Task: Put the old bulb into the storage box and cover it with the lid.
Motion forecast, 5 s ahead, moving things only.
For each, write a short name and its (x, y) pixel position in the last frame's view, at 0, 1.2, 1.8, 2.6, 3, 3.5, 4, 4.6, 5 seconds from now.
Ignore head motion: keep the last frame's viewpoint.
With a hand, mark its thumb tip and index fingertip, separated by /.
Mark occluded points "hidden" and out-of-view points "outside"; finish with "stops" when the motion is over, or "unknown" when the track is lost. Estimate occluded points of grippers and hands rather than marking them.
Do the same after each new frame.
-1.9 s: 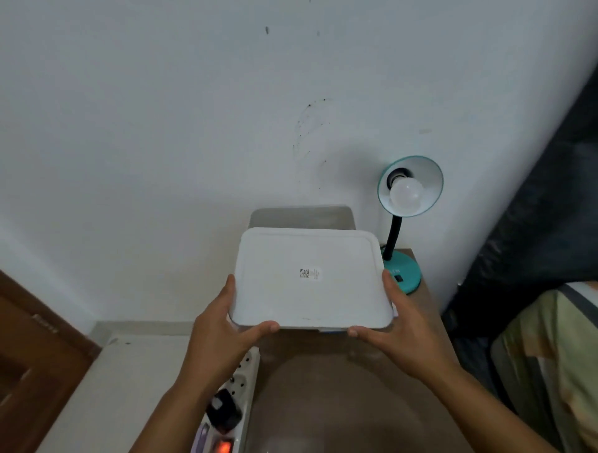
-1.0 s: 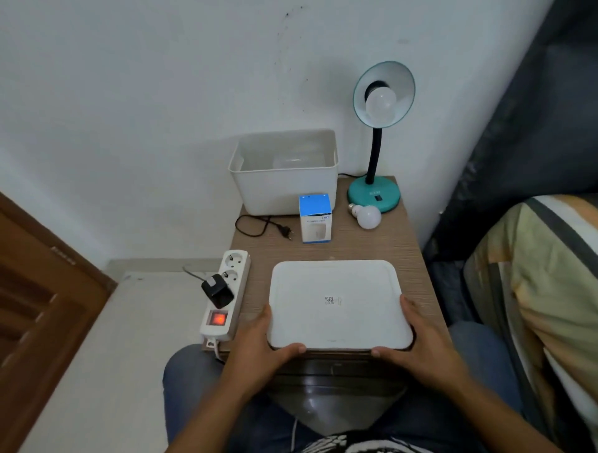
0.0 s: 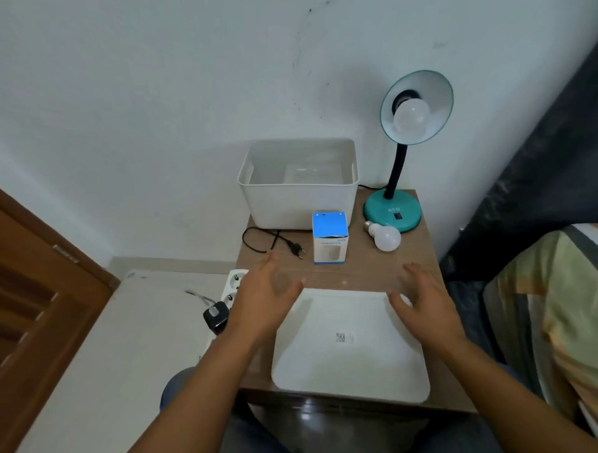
white plastic box lid: (349, 342) (349, 342) (349, 342) (349, 342) (349, 342) (349, 322) (329, 247) (299, 173) (301, 167)
white light bulb: (385, 236) (347, 153) (320, 170) (327, 175) (327, 175) (327, 175) (327, 175) hidden hidden
left hand: (301, 276)/(274, 248) (268, 183)/(239, 169) (267, 184)/(239, 169) (294, 290)/(277, 258) (316, 397)/(282, 332) (312, 383)/(278, 323) (290, 298)/(252, 244) (262, 198)/(239, 166) (266, 187)/(248, 161)
right hand: (390, 289)/(405, 263) (339, 168)/(345, 142) (317, 180)/(320, 162) (377, 295)/(384, 261) (388, 416)/(406, 337) (392, 402)/(413, 327) (371, 306)/(411, 227) (326, 200)/(358, 149) (324, 189)/(354, 147)

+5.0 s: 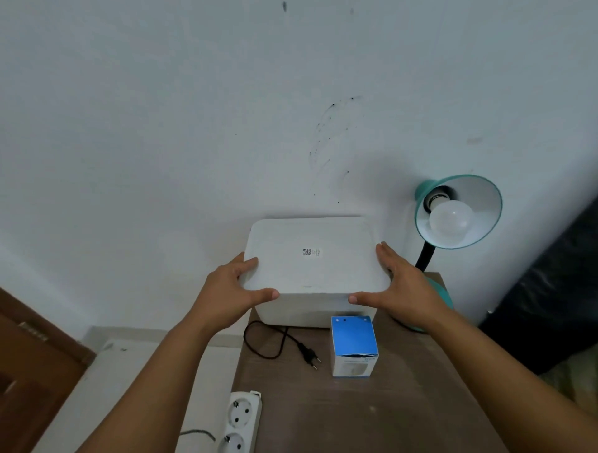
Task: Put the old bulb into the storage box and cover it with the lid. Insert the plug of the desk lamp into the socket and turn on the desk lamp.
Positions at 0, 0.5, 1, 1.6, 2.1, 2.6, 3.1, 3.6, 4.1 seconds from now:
black lamp plug with cord: (309, 355) (309, 355) (309, 355) (300, 349) (308, 352) (268, 367) (238, 402) (242, 407) (241, 408)
left hand: (278, 291)/(256, 253) (280, 284)/(259, 250) (268, 297)/(244, 260) (226, 406)/(223, 376) (225, 432)/(232, 395) (225, 431)/(231, 402) stops
right hand: (349, 298)/(379, 240) (351, 294)/(379, 240) (356, 298)/(376, 246) (283, 370)/(282, 338) (303, 362)/(298, 350) (256, 383)/(256, 367) (233, 408)/(220, 412) (239, 414)/(227, 417) (229, 411)/(230, 411)

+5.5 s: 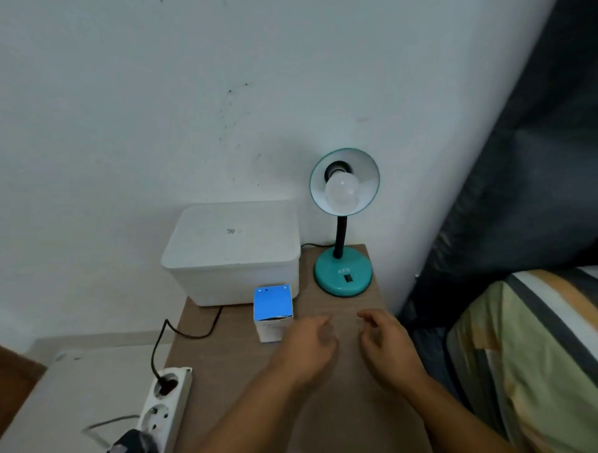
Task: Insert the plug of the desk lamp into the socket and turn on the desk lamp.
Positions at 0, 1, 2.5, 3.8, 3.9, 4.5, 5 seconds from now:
left hand: (336, 334)/(331, 310) (350, 310)/(331, 274) stops
right hand: (363, 333)/(358, 314) (352, 300)/(351, 272) stops

